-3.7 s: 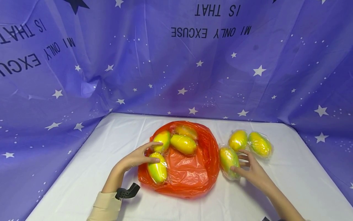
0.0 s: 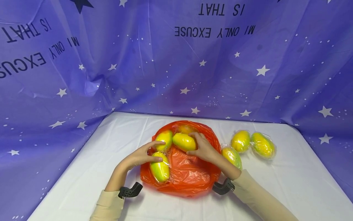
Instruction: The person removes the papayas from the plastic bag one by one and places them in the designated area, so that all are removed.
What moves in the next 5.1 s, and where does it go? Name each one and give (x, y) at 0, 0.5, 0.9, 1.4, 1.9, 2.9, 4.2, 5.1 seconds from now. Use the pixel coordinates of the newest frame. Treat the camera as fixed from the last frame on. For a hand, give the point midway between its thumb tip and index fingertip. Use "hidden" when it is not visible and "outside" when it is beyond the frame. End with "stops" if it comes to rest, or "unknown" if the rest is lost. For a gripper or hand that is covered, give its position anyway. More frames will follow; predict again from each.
plastic-wrapped yellow-green papaya: (185, 142) (185, 144) (186, 148) (189, 149) (191, 152) (208, 153) (236, 151) (250, 155)
right hand: (187, 144) (188, 144) (190, 148) (193, 150) (196, 153) (215, 156) (245, 156) (260, 158)

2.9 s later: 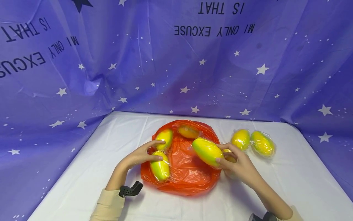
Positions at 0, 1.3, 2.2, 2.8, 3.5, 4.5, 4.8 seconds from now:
plastic-wrapped yellow-green papaya: (208, 152) (235, 150) (250, 153) (254, 159) (255, 162) (255, 166) (254, 166)
right hand: (215, 154) (245, 154) (260, 157) (264, 162) (265, 165) (261, 169) (261, 169)

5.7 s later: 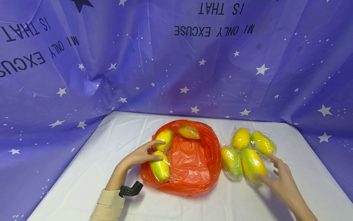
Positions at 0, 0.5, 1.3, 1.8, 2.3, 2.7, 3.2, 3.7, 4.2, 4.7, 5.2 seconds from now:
right hand: (263, 166) (255, 157) (217, 150) (200, 152) (181, 158) (173, 160) (163, 163) (161, 165) (161, 165) (162, 165) (166, 166)

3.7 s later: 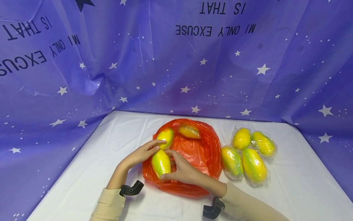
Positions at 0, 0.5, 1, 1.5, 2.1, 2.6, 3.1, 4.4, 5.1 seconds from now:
plastic-wrapped yellow-green papaya: (162, 165) (162, 164) (164, 165) (166, 167) (175, 162) (184, 158) (193, 155) (229, 147) (255, 147)
right hand: (161, 164) (161, 165) (163, 164) (167, 166) (178, 161) (186, 157) (198, 155) (236, 148) (263, 148)

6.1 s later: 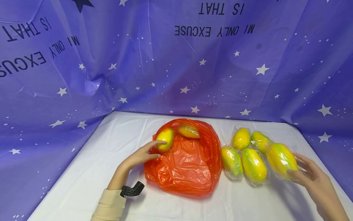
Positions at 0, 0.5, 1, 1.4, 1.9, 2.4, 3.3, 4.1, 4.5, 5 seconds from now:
plastic-wrapped yellow-green papaya: (282, 161) (282, 166) (282, 170) (281, 171) stops
right hand: (291, 160) (292, 164) (292, 168) (290, 169) (289, 171) (288, 171) (287, 158) (241, 149) (219, 148) (198, 144)

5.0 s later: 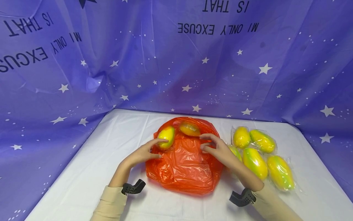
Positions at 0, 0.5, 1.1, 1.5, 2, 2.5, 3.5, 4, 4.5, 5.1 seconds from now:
plastic-wrapped yellow papaya: (166, 138) (166, 138) (166, 138) (165, 139) (166, 138) (166, 139) (173, 142) (179, 149) (186, 153) (201, 153)
right hand: (200, 143) (180, 141) (167, 139) (162, 139) (163, 138) (165, 138) (173, 142) (179, 148) (187, 153) (202, 154)

